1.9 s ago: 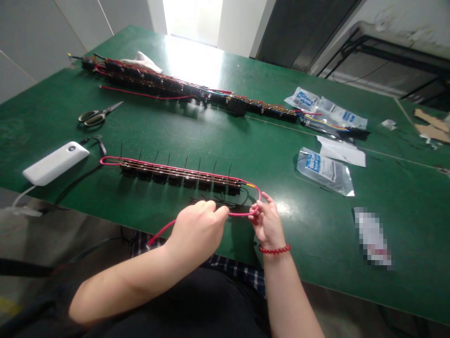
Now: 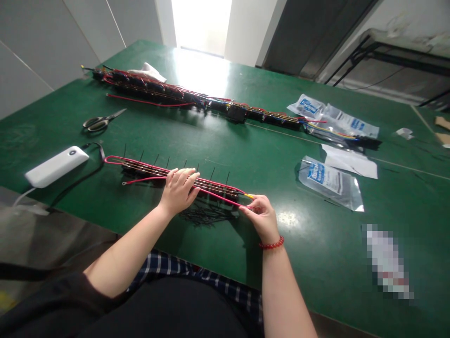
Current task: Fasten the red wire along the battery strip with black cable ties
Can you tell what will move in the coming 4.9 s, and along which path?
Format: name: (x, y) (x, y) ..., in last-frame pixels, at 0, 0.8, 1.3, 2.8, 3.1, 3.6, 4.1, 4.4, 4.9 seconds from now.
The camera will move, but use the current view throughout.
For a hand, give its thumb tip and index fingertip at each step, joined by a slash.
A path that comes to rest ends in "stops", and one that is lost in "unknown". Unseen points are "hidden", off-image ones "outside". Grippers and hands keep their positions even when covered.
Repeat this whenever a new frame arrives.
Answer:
red wire: (202, 181) (205, 185) (205, 185) (185, 179) (188, 180) stops
left hand: (198, 188)/(199, 175) (202, 190)/(201, 182) (202, 192)/(202, 180) (227, 201)/(226, 186) (229, 202)/(230, 193) stops
right hand: (240, 207)/(249, 209) (240, 209)/(246, 196) (240, 208)/(246, 198) (240, 207)/(245, 197) (240, 208)/(245, 198) (249, 211)/(250, 197) (248, 210)/(249, 201) stops

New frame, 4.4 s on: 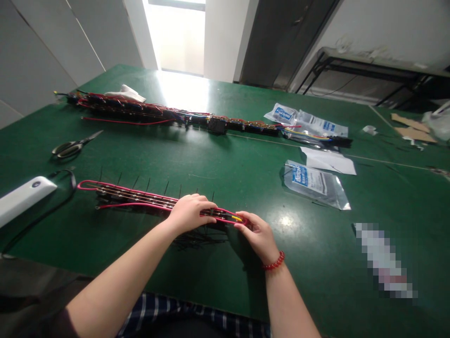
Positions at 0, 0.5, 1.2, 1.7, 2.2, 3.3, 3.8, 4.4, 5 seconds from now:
red wire: (171, 198) (170, 198) (169, 197) (163, 196) (162, 196) (158, 194) (169, 193) stops
short black battery strip with cable ties: (164, 205) (163, 204) (165, 204) (162, 202) (163, 202) (159, 202) (172, 202) stops
left hand: (215, 219)/(217, 208) (216, 219)/(217, 208) (217, 218)/(217, 208) (205, 216)/(206, 202) (203, 213)/(204, 203) (189, 213)/(199, 203) (129, 203)/(135, 196) (127, 201)/(135, 196) (126, 199)/(137, 196)
right hand: (235, 224)/(235, 213) (236, 225)/(237, 213) (220, 219)/(222, 208) (220, 218)/(223, 209) (219, 218)/(221, 208) (214, 216)/(218, 205) (227, 213)/(229, 205) stops

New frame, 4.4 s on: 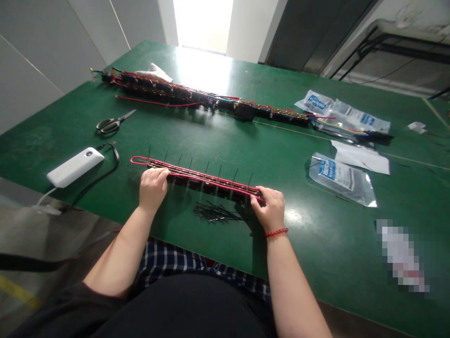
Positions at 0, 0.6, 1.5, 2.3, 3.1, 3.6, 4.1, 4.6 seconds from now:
red wire: (201, 174) (202, 174) (201, 173) (207, 175) (208, 175) (208, 174) (211, 176) (211, 177)
left hand: (165, 177)/(171, 173) (164, 175)/(172, 174) (167, 174)/(173, 173) (204, 177)/(204, 167) (204, 183)/(203, 182) (206, 183)/(203, 183) (208, 183)/(210, 172) (208, 183)/(209, 175)

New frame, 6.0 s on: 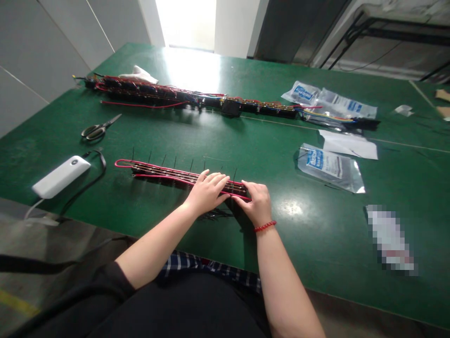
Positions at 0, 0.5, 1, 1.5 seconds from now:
right hand: (233, 196)/(240, 182) (241, 196)/(250, 181) (244, 196)/(247, 186) (243, 198)/(246, 189)

